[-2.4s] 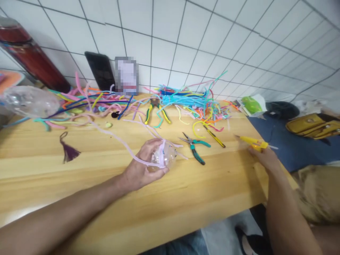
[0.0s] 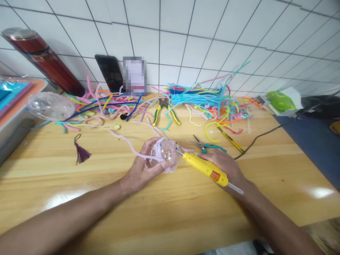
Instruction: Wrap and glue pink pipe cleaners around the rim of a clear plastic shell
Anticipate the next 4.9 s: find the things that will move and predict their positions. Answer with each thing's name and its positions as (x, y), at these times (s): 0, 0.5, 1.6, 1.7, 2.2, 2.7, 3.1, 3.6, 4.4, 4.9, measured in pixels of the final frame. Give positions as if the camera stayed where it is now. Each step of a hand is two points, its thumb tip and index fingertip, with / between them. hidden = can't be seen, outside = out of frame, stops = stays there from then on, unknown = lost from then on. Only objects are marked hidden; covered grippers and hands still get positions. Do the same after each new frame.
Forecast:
yellow hot glue gun: (205, 168) (203, 167) (203, 169) (202, 169) (201, 169) (199, 169) (198, 166) (202, 170) stops

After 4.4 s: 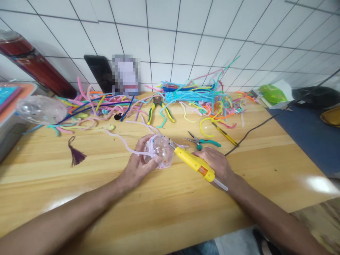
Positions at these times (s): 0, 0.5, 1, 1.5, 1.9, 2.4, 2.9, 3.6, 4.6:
left hand: (161, 157)/(155, 139) (161, 157)/(155, 139) (163, 159)/(156, 139) (164, 161)/(157, 140) (163, 161)/(157, 140) (164, 161)/(157, 140) (163, 161)/(157, 140) (164, 162)/(157, 141) (165, 164)/(159, 141)

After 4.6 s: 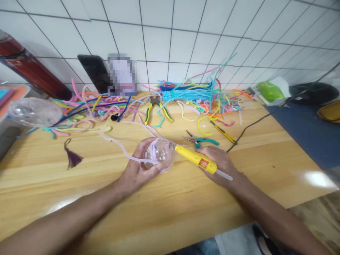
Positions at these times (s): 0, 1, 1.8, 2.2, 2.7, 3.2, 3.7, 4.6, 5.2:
clear plastic shell wrapped with pink pipe cleaner: (160, 154) (160, 154) (159, 155) (159, 154) (159, 155) (160, 159) (167, 170) (170, 173) (170, 174)
yellow hot glue gun: (196, 159) (197, 157) (198, 160) (198, 159) (198, 158) (232, 130) (247, 133) (271, 139) (271, 139)
left hand: (163, 164)/(156, 141) (163, 165)/(157, 141) (162, 163)/(155, 141) (162, 164)/(156, 141) (163, 164)/(157, 141) (165, 170)/(161, 145) (168, 182)/(170, 158) (170, 188)/(171, 161) (173, 192)/(173, 161)
right hand: (199, 158)/(194, 157) (199, 156)/(195, 156) (199, 157)/(195, 156) (199, 158)/(195, 157) (199, 157)/(195, 156) (223, 137)/(222, 133) unknown

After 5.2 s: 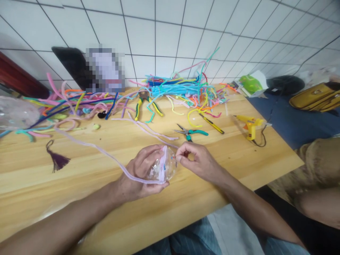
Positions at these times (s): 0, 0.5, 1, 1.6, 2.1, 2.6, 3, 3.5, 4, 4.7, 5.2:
right hand: (180, 157)/(179, 161) (182, 157)/(182, 160) (180, 156)/(179, 158) (180, 161)/(180, 164) (181, 161)/(181, 168) (181, 163)/(180, 166) (181, 161)/(179, 166) (181, 163)/(180, 165) (186, 157)/(185, 162) (181, 158)/(178, 162) (183, 154)/(182, 155)

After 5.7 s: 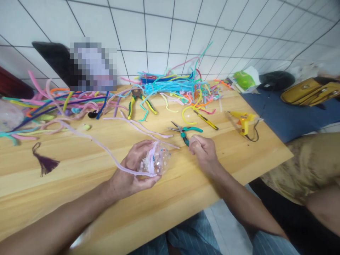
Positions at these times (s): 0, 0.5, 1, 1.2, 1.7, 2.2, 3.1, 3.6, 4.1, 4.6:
clear plastic shell wrapped with pink pipe cleaner: (155, 159) (155, 161) (154, 159) (152, 159) (143, 146) (144, 147) (146, 150) (145, 149) (145, 148) (148, 151)
yellow hot glue gun: (244, 118) (244, 118) (244, 118) (242, 117) (197, 131) (183, 136) (181, 140) (183, 141) (182, 141) (179, 141)
left hand: (157, 173)/(155, 147) (157, 175)/(153, 150) (157, 175)/(155, 147) (159, 179)/(152, 146) (133, 153)/(135, 133) (132, 155)/(136, 134) (140, 158)/(139, 133) (138, 157)/(139, 134) (138, 156)/(139, 135) (140, 158)/(140, 136)
right hand: (191, 140)/(196, 152) (237, 129)/(243, 129) (236, 125)/(245, 130) (235, 122)/(243, 127) (193, 139)/(191, 134) (183, 144)/(179, 139) (186, 145)/(179, 143) stops

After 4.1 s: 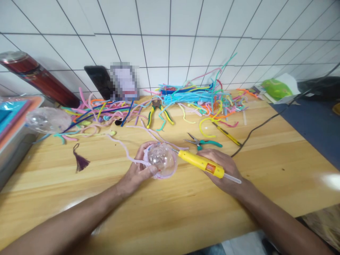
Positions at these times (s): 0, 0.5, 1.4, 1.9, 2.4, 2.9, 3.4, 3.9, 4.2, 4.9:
left hand: (154, 168)/(156, 145) (156, 170)/(157, 147) (156, 170)/(156, 146) (155, 169)/(155, 146) (157, 170)/(156, 146) (158, 171)/(157, 147) stops

